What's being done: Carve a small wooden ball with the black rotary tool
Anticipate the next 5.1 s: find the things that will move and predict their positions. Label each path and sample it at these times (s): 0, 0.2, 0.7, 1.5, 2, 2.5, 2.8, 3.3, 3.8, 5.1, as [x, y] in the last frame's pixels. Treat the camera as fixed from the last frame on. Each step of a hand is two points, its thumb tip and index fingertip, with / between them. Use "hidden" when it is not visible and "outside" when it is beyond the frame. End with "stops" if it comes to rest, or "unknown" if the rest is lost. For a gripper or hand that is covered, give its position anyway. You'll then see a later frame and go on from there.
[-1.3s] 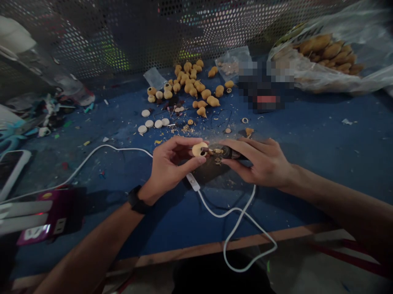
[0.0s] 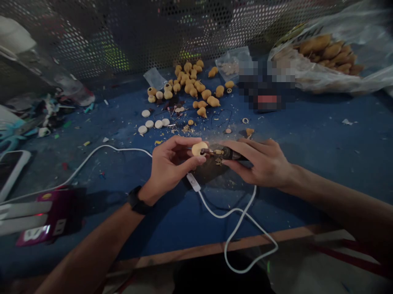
left hand: [209, 160]/[199, 143] [208, 160]/[198, 144] [211, 163]/[196, 147] [208, 158]/[203, 141] [208, 157]/[202, 142] [208, 157]/[201, 141] [208, 160]/[200, 143] [203, 155]/[197, 144] [205, 155]/[197, 145] [208, 161]/[195, 150]

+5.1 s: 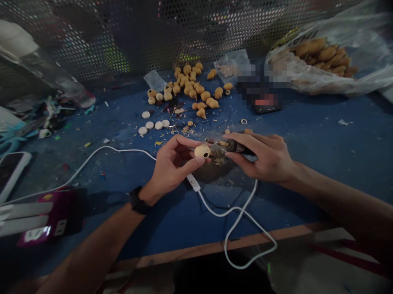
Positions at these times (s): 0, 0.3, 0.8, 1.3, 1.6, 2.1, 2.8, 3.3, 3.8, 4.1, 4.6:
left hand: [209, 160]/[196, 149] [209, 161]/[201, 146] [206, 156]/[199, 149] [210, 157]/[196, 148] [210, 157]/[206, 145] [209, 158]/[205, 146] [209, 158]/[205, 146] [210, 160]/[201, 144] [200, 153]/[199, 143] [202, 154]/[203, 142] [206, 153]/[203, 144]

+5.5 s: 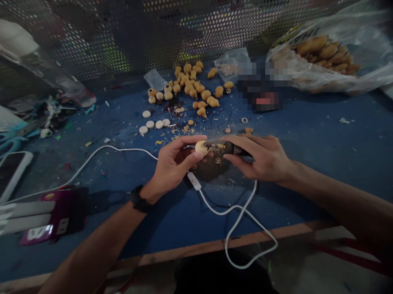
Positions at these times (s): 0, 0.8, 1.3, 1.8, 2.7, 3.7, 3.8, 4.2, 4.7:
left hand: [207, 153]/[206, 141] [206, 156]/[201, 145] [207, 158]/[197, 147] [208, 160]/[204, 146] [212, 163]/[194, 140] [211, 162]/[193, 139] [211, 161]/[193, 138] [210, 162]/[194, 138] [208, 159]/[202, 147]
right hand: [226, 156]/[221, 142] [228, 151]/[223, 138] [227, 153]/[223, 138] [226, 154]/[223, 140] [224, 158]/[219, 143] [225, 157]/[220, 141] [225, 158]/[221, 143] [225, 156]/[223, 140] [228, 150]/[226, 136]

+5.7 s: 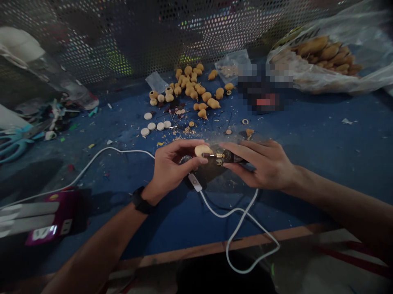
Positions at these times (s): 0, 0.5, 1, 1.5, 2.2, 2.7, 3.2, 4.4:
black rotary tool with white cord: [236, 157] [236, 157] [238, 153] [237, 156] [242, 148] [242, 149] [241, 151] [238, 157]
left hand: [211, 162]/[204, 145] [212, 161]/[205, 147] [213, 166]/[204, 148] [214, 167]/[203, 149] [212, 166]/[199, 150] [214, 165]/[210, 151] [206, 155]/[201, 142] [210, 158]/[198, 133]
right hand: [226, 161]/[221, 146] [227, 163]/[218, 147] [228, 160]/[221, 143] [228, 163]/[221, 145] [231, 153]/[225, 139] [226, 152]/[222, 147] [225, 150]/[228, 159] [221, 160]/[225, 168]

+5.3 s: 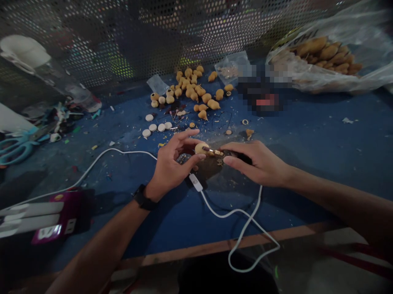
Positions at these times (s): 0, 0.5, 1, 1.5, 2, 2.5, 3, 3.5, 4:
left hand: [208, 156]/[199, 132] [209, 157]/[198, 133] [209, 157]/[197, 134] [210, 158]/[197, 135] [210, 157]/[197, 134] [210, 157]/[196, 135] [208, 157]/[204, 146] [210, 158]/[199, 142] [210, 159]/[199, 139]

